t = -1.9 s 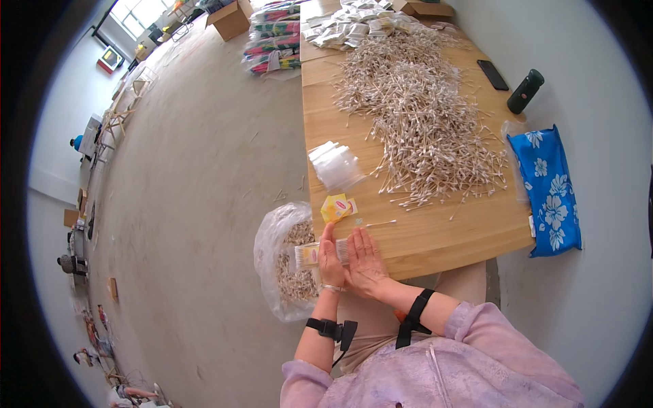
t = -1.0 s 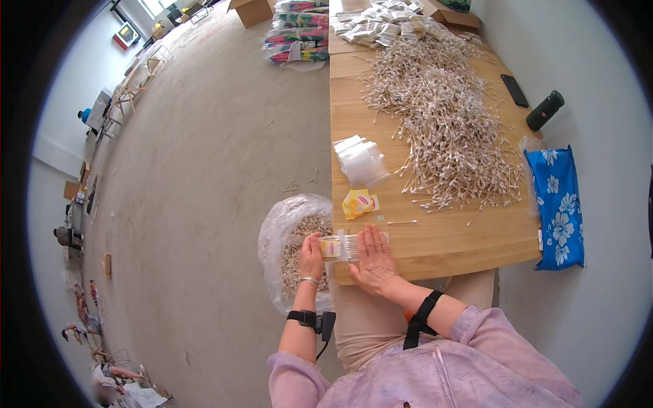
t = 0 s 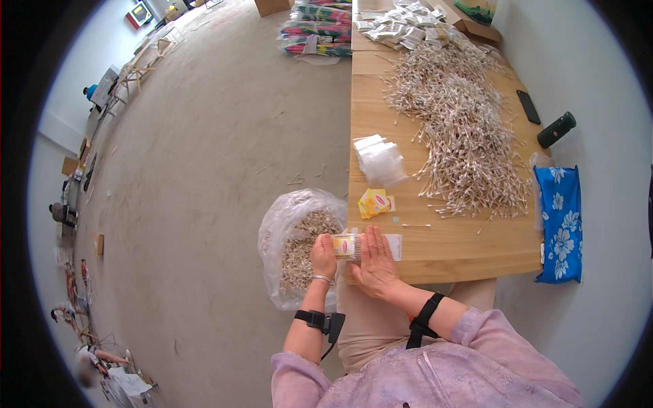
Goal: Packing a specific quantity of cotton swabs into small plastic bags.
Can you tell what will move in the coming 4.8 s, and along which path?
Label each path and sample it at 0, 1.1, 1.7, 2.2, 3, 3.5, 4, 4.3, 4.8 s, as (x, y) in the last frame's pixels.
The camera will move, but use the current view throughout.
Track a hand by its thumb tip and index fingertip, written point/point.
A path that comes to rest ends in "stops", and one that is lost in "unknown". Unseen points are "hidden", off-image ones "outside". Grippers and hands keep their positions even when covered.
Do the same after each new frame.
bunch of cotton swabs: (353, 246) (352, 244) (352, 245) (342, 246) (329, 243) stops
small bunch of cotton swabs: hidden hidden hidden hidden (419, 225) (424, 236) (424, 234) (429, 242) (430, 237)
left hand: (326, 233)/(332, 243) (328, 232)/(332, 242) (318, 227)/(329, 219) (322, 230)/(335, 220) (408, 237)/(411, 226) (420, 234)/(421, 225) (422, 237)/(422, 234) (427, 244)/(426, 242) unknown
right hand: (354, 268)/(365, 234) (356, 260)/(363, 231) (367, 243)/(375, 216) (344, 245)/(353, 219) (431, 240)/(434, 225) (448, 247)/(464, 234) (464, 236)/(468, 230) (452, 230)/(453, 225) (463, 219)/(467, 217)

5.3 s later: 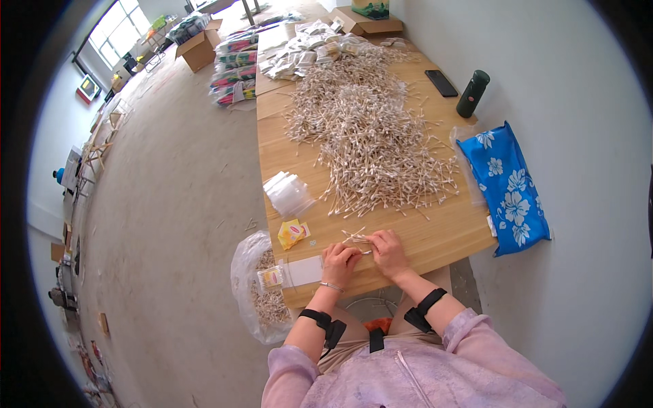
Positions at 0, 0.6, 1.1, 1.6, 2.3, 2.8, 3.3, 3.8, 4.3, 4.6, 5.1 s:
small bunch of cotton swabs: (358, 243) (363, 244) (357, 244) (364, 243) (360, 246) (353, 247) (354, 247) (348, 253) (345, 249) (353, 249) (348, 252)
left hand: (360, 256)/(358, 253) (360, 258)/(352, 233) (353, 253)/(349, 245) (352, 251)/(350, 248) (350, 251)/(350, 249) (353, 254)/(346, 238) (353, 256)/(345, 236) (334, 247)/(332, 231) (333, 246)/(333, 232) (350, 264)/(337, 234) (351, 262)/(339, 234)
right hand: (372, 244)/(369, 237) (384, 230)/(381, 218) (368, 248)/(364, 241) (390, 231)/(390, 226) (393, 238)/(396, 235) (368, 243)/(363, 239) (367, 247)/(363, 231) (351, 279)/(356, 245) (351, 268)/(354, 235) (375, 250)/(379, 224) (355, 251)/(353, 226)

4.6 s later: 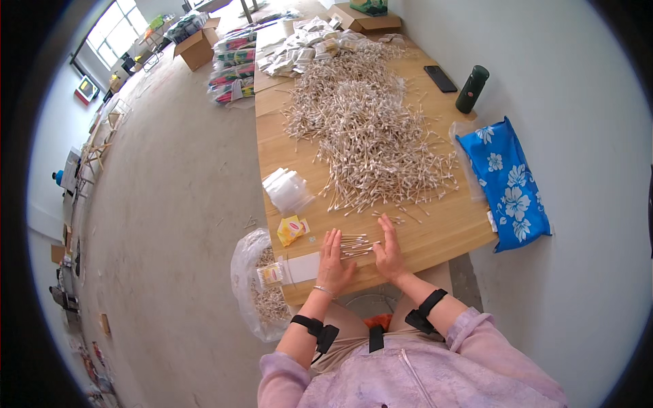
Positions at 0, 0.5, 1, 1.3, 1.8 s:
left hand: (351, 260)/(338, 230) (352, 258)/(340, 230) (353, 258)/(344, 238) (339, 248)/(329, 230) (342, 244)/(342, 229)
right hand: (375, 245)/(379, 219) (356, 247)/(354, 222) (385, 227)/(385, 220) (362, 229)/(362, 227) (376, 224)/(373, 217)

